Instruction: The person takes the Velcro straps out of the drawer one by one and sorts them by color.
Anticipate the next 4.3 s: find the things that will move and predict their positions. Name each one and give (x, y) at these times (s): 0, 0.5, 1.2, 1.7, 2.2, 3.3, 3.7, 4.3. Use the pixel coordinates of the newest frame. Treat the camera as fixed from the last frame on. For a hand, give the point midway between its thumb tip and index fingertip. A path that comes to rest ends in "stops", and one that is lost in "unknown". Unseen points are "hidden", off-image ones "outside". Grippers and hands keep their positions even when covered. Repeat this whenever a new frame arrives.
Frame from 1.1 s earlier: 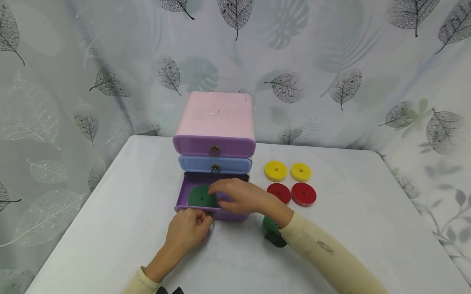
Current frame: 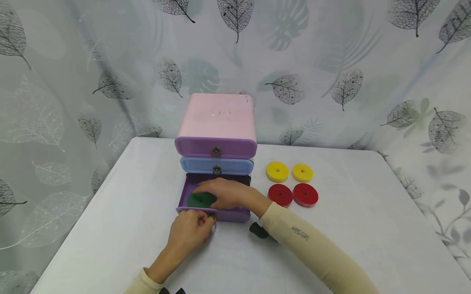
green Velcro roll: (202, 200) (203, 200) (209, 195) (210, 194) (213, 192) (227, 189) (232, 187) (243, 189)
right hand: (203, 202) (205, 203) (211, 197) (213, 195) (216, 195) (230, 191) (235, 189) (247, 191)

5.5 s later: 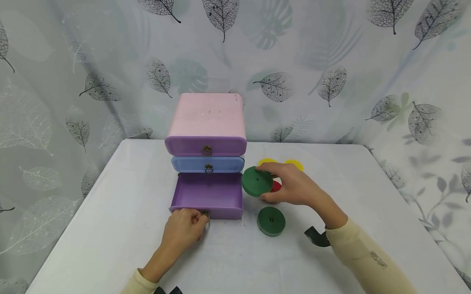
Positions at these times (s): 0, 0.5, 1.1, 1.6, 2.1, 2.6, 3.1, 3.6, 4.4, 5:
green Velcro roll: (257, 181) (268, 180) (278, 182) (286, 187) (292, 192) (295, 198) (300, 204) (301, 209) (301, 215) (301, 215)
right hand: (261, 184) (272, 183) (283, 185) (291, 190) (297, 194) (299, 201) (304, 206) (305, 211) (303, 217) (303, 218)

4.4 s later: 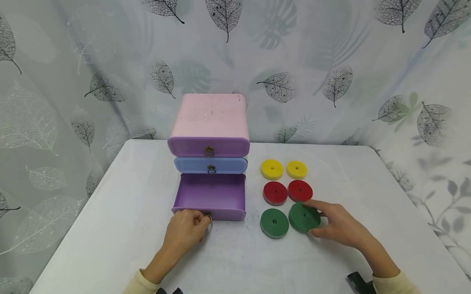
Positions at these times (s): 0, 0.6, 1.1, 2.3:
purple plastic drawer: (210, 198) (210, 197) (210, 194) (212, 180)
left hand: (206, 226) (207, 225) (207, 218) (212, 192)
right hand: (307, 220) (307, 221) (308, 211) (286, 190)

